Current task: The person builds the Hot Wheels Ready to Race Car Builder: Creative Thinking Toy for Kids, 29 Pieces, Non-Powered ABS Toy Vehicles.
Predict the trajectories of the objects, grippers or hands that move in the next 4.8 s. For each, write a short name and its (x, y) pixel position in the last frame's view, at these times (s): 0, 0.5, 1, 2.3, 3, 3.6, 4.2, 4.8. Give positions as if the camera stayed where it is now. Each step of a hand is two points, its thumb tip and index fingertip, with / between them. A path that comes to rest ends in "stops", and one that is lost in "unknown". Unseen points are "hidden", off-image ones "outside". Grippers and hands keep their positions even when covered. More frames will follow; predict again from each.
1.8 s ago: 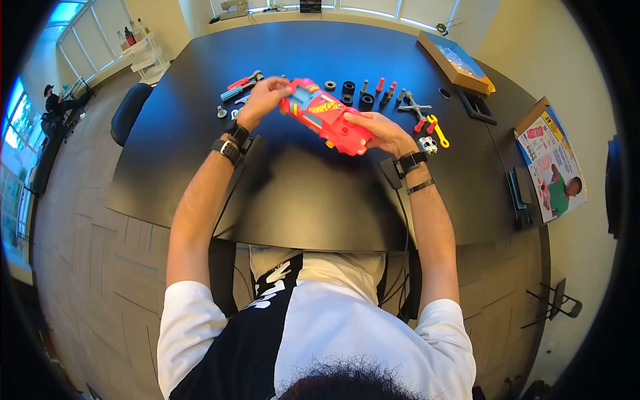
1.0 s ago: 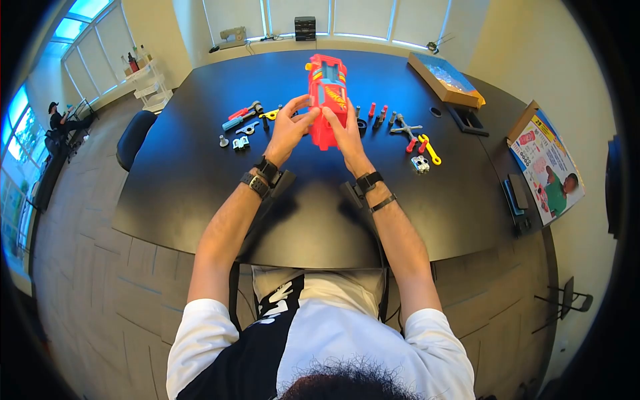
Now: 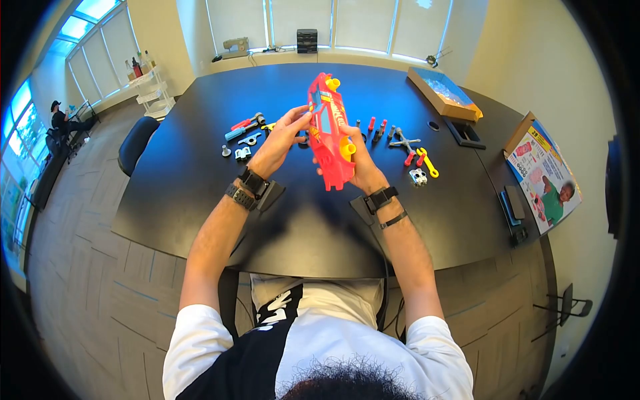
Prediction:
red toy car body: (330, 130) (322, 133) (337, 129) (343, 130) (353, 126) (354, 124) (352, 127) (349, 128)
large black tire: hidden hidden hidden (329, 137) (344, 133) (345, 139) (342, 136) (339, 136)
black wheel rim ring: hidden hidden hidden hidden (304, 141) (303, 144) (314, 128) (333, 136)
left hand: (305, 106)/(314, 106) (301, 107)/(308, 121) (299, 110)/(306, 123) (321, 148)/(320, 139) (299, 128)/(296, 125) (301, 146)/(306, 135) (312, 134)/(315, 116) (331, 143)/(336, 119)
right hand: (337, 127)/(317, 135) (341, 123)/(321, 127) (358, 120)/(333, 123) (363, 121)/(341, 122) (375, 121)/(352, 119) (377, 118)/(351, 121) (374, 123)/(351, 121) (370, 122)/(347, 119)

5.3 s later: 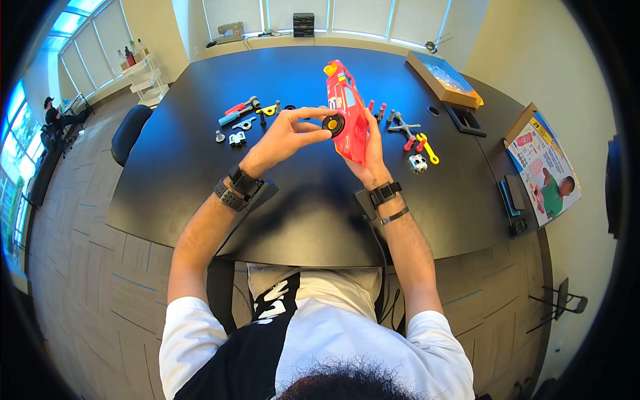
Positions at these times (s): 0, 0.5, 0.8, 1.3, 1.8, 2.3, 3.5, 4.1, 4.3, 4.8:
black toy bolt: (262, 119) (262, 119) (262, 119) (262, 119) (284, 116) (308, 113) (329, 120) stops
left hand: (329, 133)/(336, 111) (327, 130)/(329, 114) (331, 134)/(329, 115) (264, 113)/(257, 107) (262, 110)/(257, 105) (310, 117)/(306, 104) (302, 108)/(294, 82) (305, 111)/(296, 94) (326, 122)/(312, 99) (321, 117)/(312, 106)

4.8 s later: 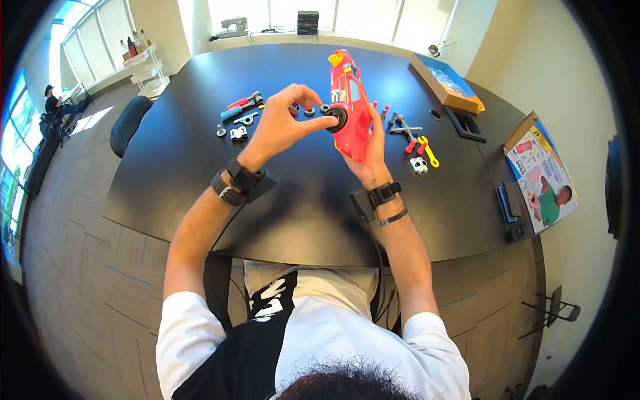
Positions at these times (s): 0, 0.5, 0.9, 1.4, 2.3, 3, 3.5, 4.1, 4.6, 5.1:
red toy car body: (349, 106) (349, 106) (351, 107) (348, 108) (355, 110) (353, 114) (348, 113) (359, 114) (364, 116) (355, 115)
large black tire: (337, 118) (336, 118) (338, 121) (336, 121) (342, 126) (341, 129) (336, 132) (348, 131) (355, 135) (345, 136)
black wheel rim ring: (336, 118) (335, 118) (336, 121) (334, 121) (340, 126) (339, 129) (334, 132) (347, 130) (353, 135) (343, 136)
black toy bolt: (333, 118) (332, 116) (332, 122) (331, 119) (337, 126) (335, 130) (332, 132) (345, 130) (351, 135) (341, 136)
small black tire: hidden hidden hidden hidden (293, 108) (304, 71) (326, 67) (342, 67) (347, 69) (338, 67)
gray wheel rim ring: (309, 111) (309, 111) (309, 111) (309, 111) (309, 111) (309, 111) (309, 111) (312, 110) (312, 85) (334, 65)
left hand: (327, 116)/(318, 104) (332, 119)/(325, 111) (334, 123)/(340, 111) (331, 122)/(334, 109) (293, 109)/(292, 97) (305, 76)/(299, 74) (329, 78)/(328, 54) (314, 105)/(313, 101) (313, 89)/(310, 78) (327, 71)/(339, 43)
right hand: (374, 100)/(346, 98) (375, 100)/(345, 97) (376, 103)/(346, 99) (373, 103)/(343, 99) (378, 106)/(351, 105) (377, 108)/(350, 105) (371, 106)/(344, 105) (384, 109)/(355, 108) (387, 114)/(359, 110) (379, 114)/(350, 111)

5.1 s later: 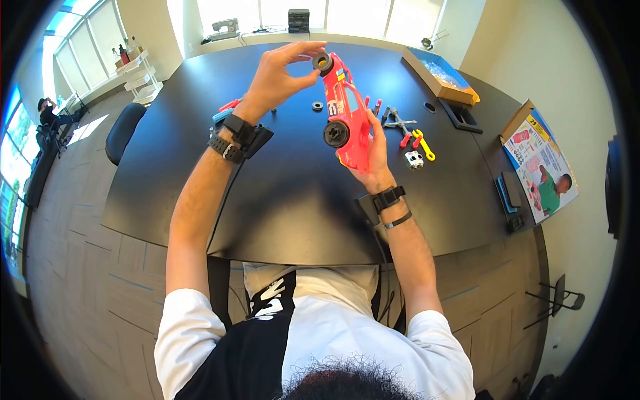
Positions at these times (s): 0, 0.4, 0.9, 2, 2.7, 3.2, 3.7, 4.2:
large black tire: (337, 133) (337, 134) (336, 135) (343, 135) (340, 141) (335, 142) stops
black wheel rim ring: (335, 133) (335, 134) (334, 135) (341, 135) (338, 141) (333, 142) stops
black toy bolt: (333, 133) (334, 134) (332, 136) (340, 135) (336, 141) (331, 143) stops
small black tire: (326, 64) (326, 65) (323, 63) (329, 66) (325, 72) (319, 72) stops
gray wheel rim ring: (321, 62) (322, 63) (320, 64) (327, 65) (323, 72) (317, 72) (311, 72) (313, 69)
gray toy bolt: (274, 110) (274, 110) (274, 110) (273, 101) (306, 61) (312, 72) stops
left hand: (315, 69)/(325, 39) (314, 69)/(326, 43) (318, 69)/(317, 52) (277, 100)/(272, 98) (298, 54)/(297, 53) (312, 67)/(311, 53) (315, 68)/(298, 30) (307, 64)/(287, 31)

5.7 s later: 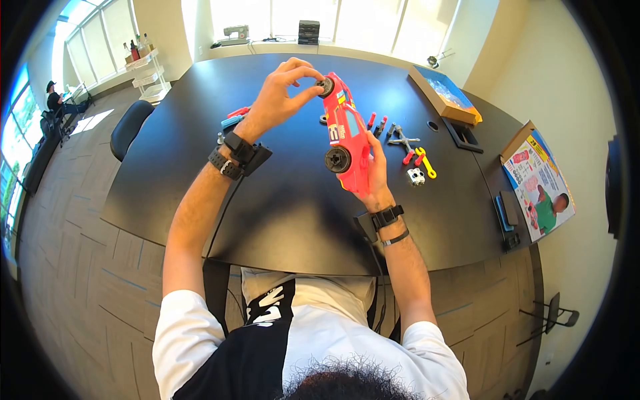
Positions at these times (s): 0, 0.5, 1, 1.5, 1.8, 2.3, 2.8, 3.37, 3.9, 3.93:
red toy car body: (346, 133) (353, 125) (291, 103) (286, 103) (288, 104) (291, 104) (283, 103) (281, 103) (288, 103) (287, 103)
large black tire: (338, 159) (340, 145) hidden hidden hidden hidden hidden hidden hidden hidden
black wheel rim ring: (336, 159) (338, 145) hidden hidden hidden hidden hidden hidden hidden hidden
black toy bolt: (335, 160) (336, 145) hidden hidden hidden hidden hidden hidden hidden hidden
gray toy bolt: (322, 87) (331, 78) hidden hidden hidden hidden hidden hidden hidden hidden
large black tire: hidden hidden (357, 137) (358, 137) (340, 126) (312, 120) (302, 114) (299, 115) (305, 118) (305, 118)
black wheel rim ring: hidden hidden (338, 135) (338, 135) (338, 135) (338, 135) (338, 135) (339, 124) (312, 114) (310, 115)
left hand: (322, 89)/(323, 78) (325, 99)/(316, 111) (277, 82)/(301, 91) (267, 85)/(293, 90) (268, 85)/(296, 91) (271, 85)/(296, 87) (262, 85)/(286, 86) (261, 86)/(284, 86) (266, 86)/(293, 86) (266, 85)/(293, 86)
right hand: (372, 127)/(342, 127) (379, 122)/(351, 118) (365, 92)/(356, 101) (358, 141)/(360, 133) (339, 129)/(345, 116) (322, 112)/(330, 130) (340, 131)/(339, 127) (338, 129)/(340, 118) (312, 123)/(313, 103) (311, 124)/(313, 104)

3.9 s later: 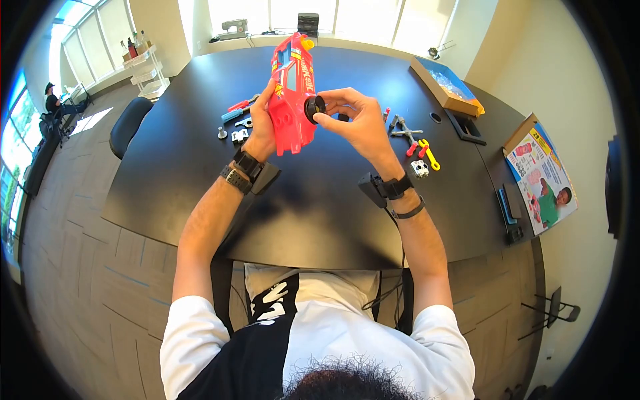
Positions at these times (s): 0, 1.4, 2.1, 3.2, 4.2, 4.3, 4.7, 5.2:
red toy car body: (292, 94) (279, 91) (278, 92) (286, 93) (294, 92) (294, 92) (295, 93) (302, 97)
large black tire: (311, 109) (299, 100) (298, 104) (307, 105) (318, 112) (318, 112) (320, 113) (324, 121)
black wheel rim ring: (316, 106) (301, 100) (300, 103) (309, 104) (321, 112) (321, 112) (322, 113) (326, 121)
black toy bolt: hidden hidden hidden (337, 103) (327, 111) (327, 112) (328, 113) (331, 120)
left hand: (270, 76)/(297, 77) (257, 75)/(280, 73) (256, 75)/(282, 73) (264, 74)/(289, 73) (273, 74)/(297, 77) (273, 74)/(297, 78) (277, 75)/(299, 78) (283, 78)/(304, 83)
right hand: (318, 115)/(319, 94) (345, 107)/(346, 124) (366, 107)/(359, 97) (348, 90)/(350, 94) (337, 98)/(335, 97) (331, 107)/(333, 109) (337, 104)/(343, 106) (332, 116)/(341, 114)

